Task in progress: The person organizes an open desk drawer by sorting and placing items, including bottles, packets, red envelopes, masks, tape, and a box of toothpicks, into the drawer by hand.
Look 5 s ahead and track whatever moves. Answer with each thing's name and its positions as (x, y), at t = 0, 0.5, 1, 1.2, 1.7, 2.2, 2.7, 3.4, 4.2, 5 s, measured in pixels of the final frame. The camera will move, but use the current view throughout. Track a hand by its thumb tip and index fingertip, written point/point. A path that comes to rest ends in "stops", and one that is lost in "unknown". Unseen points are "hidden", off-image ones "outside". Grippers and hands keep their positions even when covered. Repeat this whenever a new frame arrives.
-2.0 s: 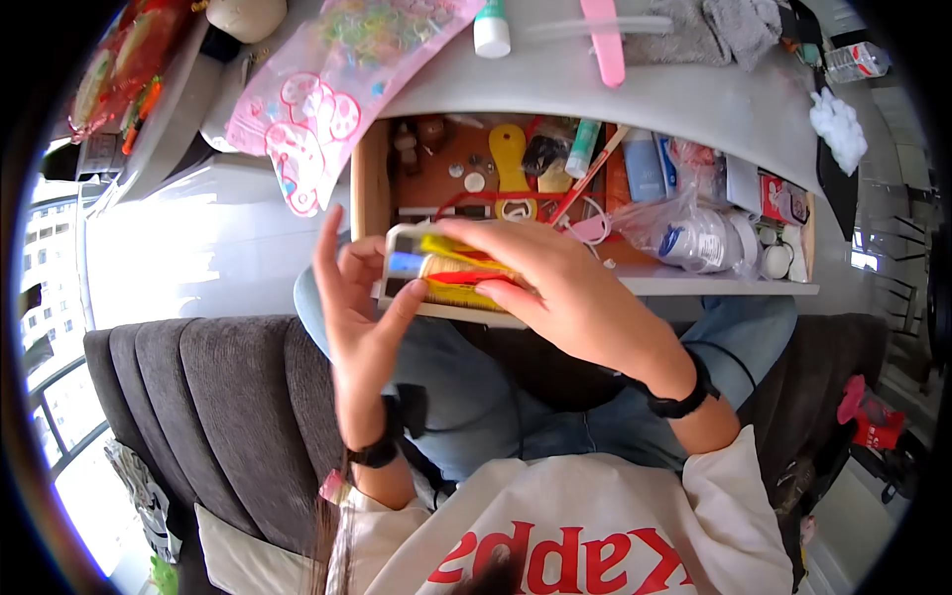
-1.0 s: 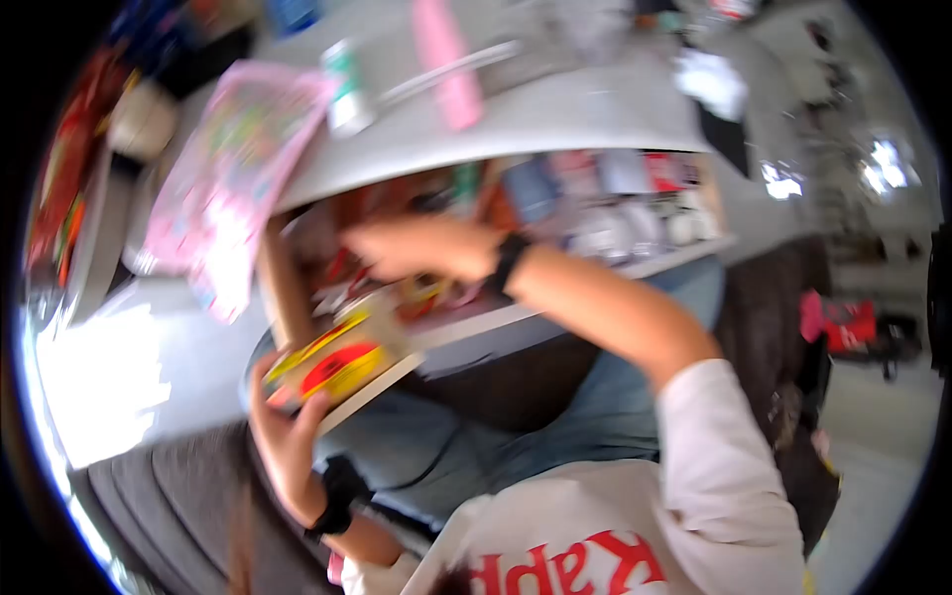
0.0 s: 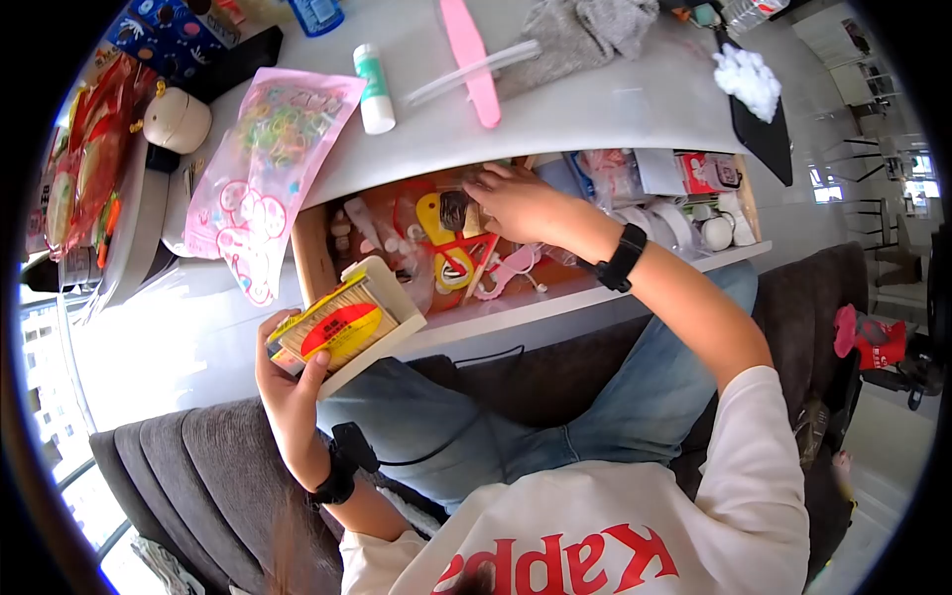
cream box with yellow toothpick packs: (345, 326) (332, 344) (329, 344) (336, 340) (390, 336) (459, 299) (460, 310) (359, 314) (312, 352) (293, 326)
small clear bag with black cord: (454, 210) (442, 206) (432, 196) (431, 213) (487, 250) (561, 288) (457, 304) (358, 319) (318, 357) (302, 324)
left hand: (324, 348)/(293, 312) (314, 365)/(283, 333) (310, 366)/(281, 334) (316, 362)/(289, 331) (368, 356)/(334, 319) (448, 312)/(421, 280) (467, 314)/(442, 279) (346, 343)/(314, 314) (302, 381)/(280, 359) (290, 352)/(259, 342)
right hand: (494, 222)/(468, 184) (468, 212)/(442, 172) (453, 201)/(449, 192) (456, 221)/(452, 217) (531, 273)/(510, 235) (562, 261)/(556, 250) (498, 312)/(498, 305) (561, 213)/(540, 194) (472, 217)/(452, 200) (372, 238)/(350, 209)

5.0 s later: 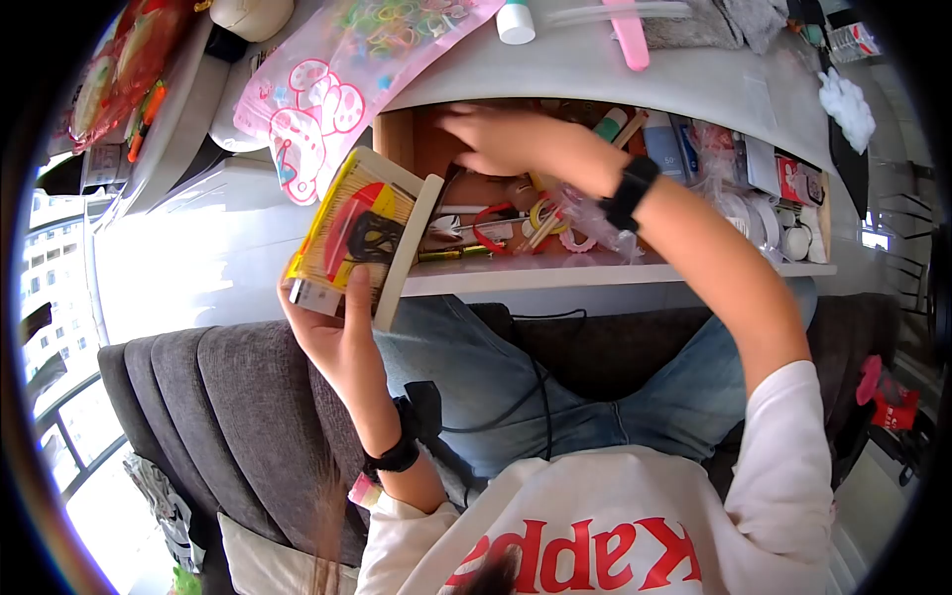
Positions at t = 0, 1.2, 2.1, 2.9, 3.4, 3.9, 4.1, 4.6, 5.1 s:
cream box with yellow toothpick packs: (364, 238) (442, 138) (425, 149) (434, 138) (434, 138) (438, 142) (444, 140) (438, 145) (433, 136)
crumpled clear plastic bag: (592, 220) (592, 220) (592, 220) (573, 213) (583, 217) (586, 216) (589, 216) (592, 211) (594, 206)
left hand: (356, 269)/(315, 253) (443, 143)/(407, 116) (436, 171)/(410, 125) (524, 212)/(525, 196) (494, 187)/(479, 186) (451, 174)/(443, 161) (446, 184)/(446, 149) (437, 155)/(439, 139) (422, 162)/(430, 137)
right hand: (463, 161)/(441, 126) (482, 150)/(468, 119) (432, 134)/(437, 108) (613, 219)/(574, 184) (588, 244)/(555, 210) (585, 245)/(557, 212) (586, 245)/(560, 215) (581, 246)/(561, 216) (580, 250)/(573, 234)

